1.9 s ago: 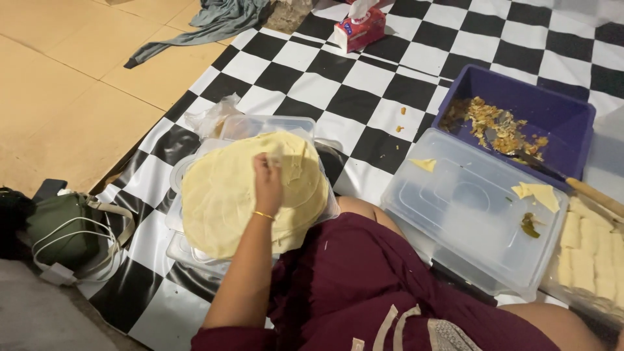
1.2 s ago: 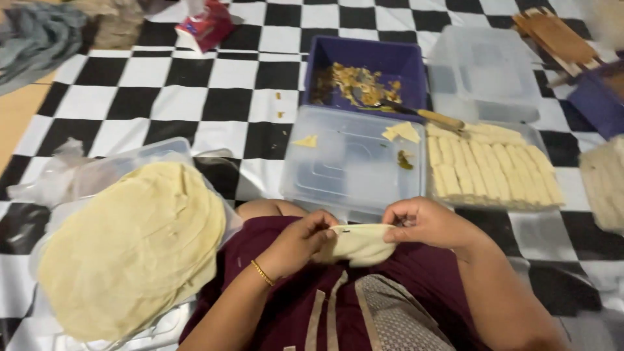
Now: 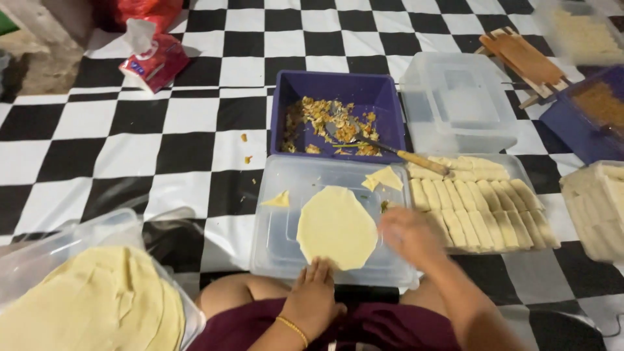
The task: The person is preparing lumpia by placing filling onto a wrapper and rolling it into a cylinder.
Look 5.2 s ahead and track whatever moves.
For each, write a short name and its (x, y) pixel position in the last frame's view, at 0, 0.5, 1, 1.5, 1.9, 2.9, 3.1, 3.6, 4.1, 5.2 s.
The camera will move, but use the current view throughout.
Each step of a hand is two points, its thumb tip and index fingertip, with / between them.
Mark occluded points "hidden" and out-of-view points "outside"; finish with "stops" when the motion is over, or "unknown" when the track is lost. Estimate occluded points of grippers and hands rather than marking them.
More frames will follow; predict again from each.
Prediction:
round pale yellow lumpia wrapper: (336, 228) (326, 241) stops
long metal spoon with wooden handle: (387, 149) (380, 158) (348, 164) (393, 174) (446, 240) (388, 167) stops
left hand: (341, 308)/(326, 268) (289, 213)/(285, 202) (287, 209)/(287, 202) (280, 212)/(282, 205) (324, 230)/(329, 218) (305, 236)/(308, 229) (315, 242)/(319, 233) (318, 258)/(323, 255) (330, 277)/(327, 253) (317, 269)/(318, 262)
right hand: (385, 230)/(382, 225) (412, 169)/(408, 156) (382, 174)/(381, 164) (441, 197)/(444, 186) (522, 259)/(513, 244) (426, 185)/(427, 180) (378, 205)/(394, 192) (338, 269)/(332, 251) (338, 262)/(336, 259) (361, 216)/(365, 213)

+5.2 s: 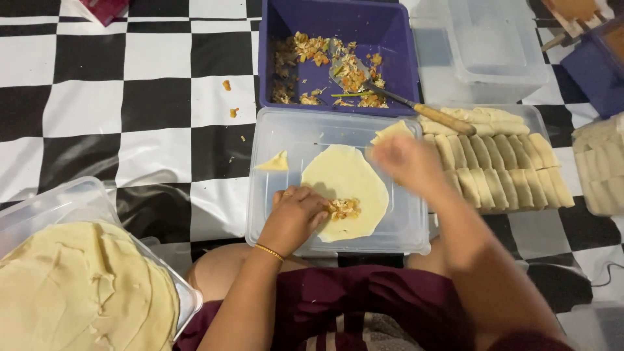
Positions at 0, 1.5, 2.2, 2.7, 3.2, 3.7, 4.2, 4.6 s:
round pale yellow lumpia wrapper: (344, 192) (343, 186) (351, 184) (345, 185) (344, 182) (343, 173) (343, 166) (343, 155)
left hand: (325, 218)/(326, 210) (324, 212)/(322, 209) (335, 220)/(337, 212) (340, 228)/(338, 198) (339, 217)/(337, 200) (330, 199)/(332, 185) (329, 186)/(330, 172) (331, 149)/(331, 142)
right hand: (378, 160)/(383, 156) (332, 222)/(333, 208) (387, 220)/(385, 210) (360, 210)/(355, 209) (351, 219)/(349, 202) (358, 195)/(350, 185) (354, 185)/(349, 167) (361, 149)/(359, 148)

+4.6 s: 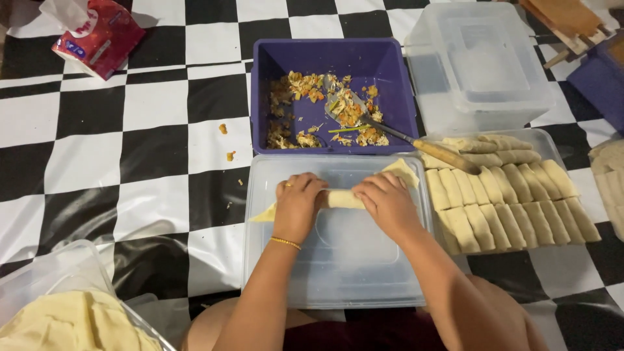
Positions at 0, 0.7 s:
round pale yellow lumpia wrapper: (340, 199) (351, 241)
left hand: (326, 195)/(327, 188) (313, 218)/(363, 223)
right hand: (358, 194)/(356, 192) (373, 257)/(369, 200)

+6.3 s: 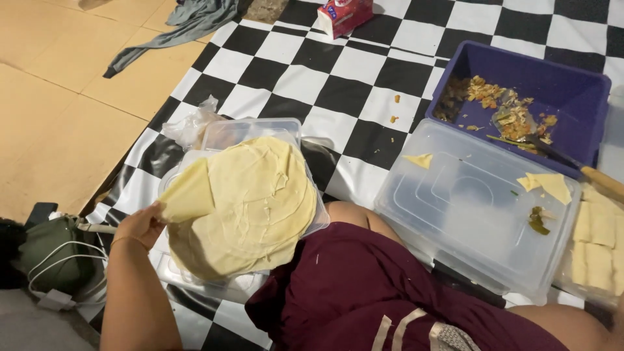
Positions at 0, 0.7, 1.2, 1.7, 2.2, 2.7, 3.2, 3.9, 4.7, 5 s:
round pale yellow lumpia wrapper: (189, 193) (228, 192) (466, 278) (512, 300) (537, 199) (487, 221) (497, 209) stops
long metal spoon with wooden handle: (570, 164) (570, 164) (570, 164) (570, 164) (570, 164) (570, 164) (593, 161) (570, 250) (590, 167) (577, 164)
left hand: (156, 202)/(153, 208) (216, 195)/(216, 170) (427, 269)/(428, 251) (489, 271)/(481, 273) (503, 192)/(499, 197) (446, 280)/(456, 244) (473, 187)/(478, 173) (515, 206)/(499, 178) (470, 208)/(475, 203) (474, 217)/(479, 210)
right hand: (608, 233)/(614, 218) (444, 250)/(443, 223) (475, 275)/(466, 269) (554, 303)/(542, 306) (549, 215)/(545, 213) (553, 242)/(553, 233) outside outside outside (618, 204)/outside

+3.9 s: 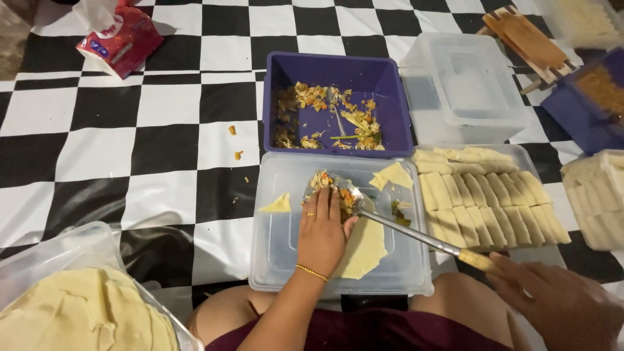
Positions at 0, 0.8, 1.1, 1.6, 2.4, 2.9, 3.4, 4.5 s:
long metal spoon with wooden handle: (409, 232) (398, 146) (389, 145) (382, 137) stops
left hand: (357, 215)/(335, 191) (323, 228)/(326, 220) (330, 238)/(331, 227) (327, 237)/(328, 233) (337, 255)/(331, 237) (349, 256)/(339, 238) (335, 232)/(328, 215) (337, 242)/(330, 238)
right hand: (523, 296)/(497, 272) (450, 177)/(461, 173) (425, 170)/(431, 165) (352, 262)/(354, 230) (350, 248)/(350, 243) (351, 217)/(345, 204) (336, 181)/(329, 177) (363, 243)/(361, 231)

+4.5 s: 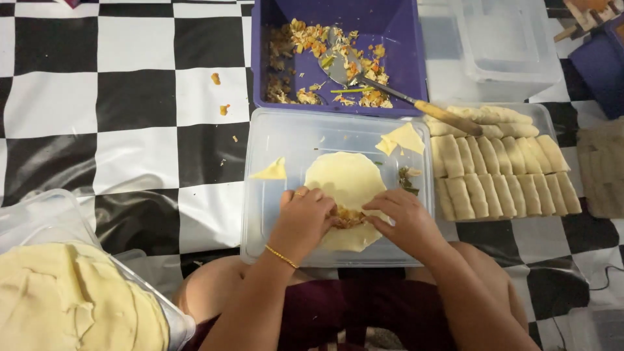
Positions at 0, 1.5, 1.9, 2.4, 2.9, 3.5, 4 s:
left hand: (339, 220)/(331, 214) (328, 235)/(327, 228) (321, 214)/(317, 212) (312, 226)/(305, 217) (333, 228)/(337, 223) (343, 220)/(340, 202) (343, 235)/(340, 212)
right hand: (368, 222)/(366, 209) (353, 234)/(359, 208) (345, 236)/(335, 228) (333, 232)/(328, 217) (389, 229)/(387, 218) (362, 218)/(360, 218) (352, 227)/(354, 213)

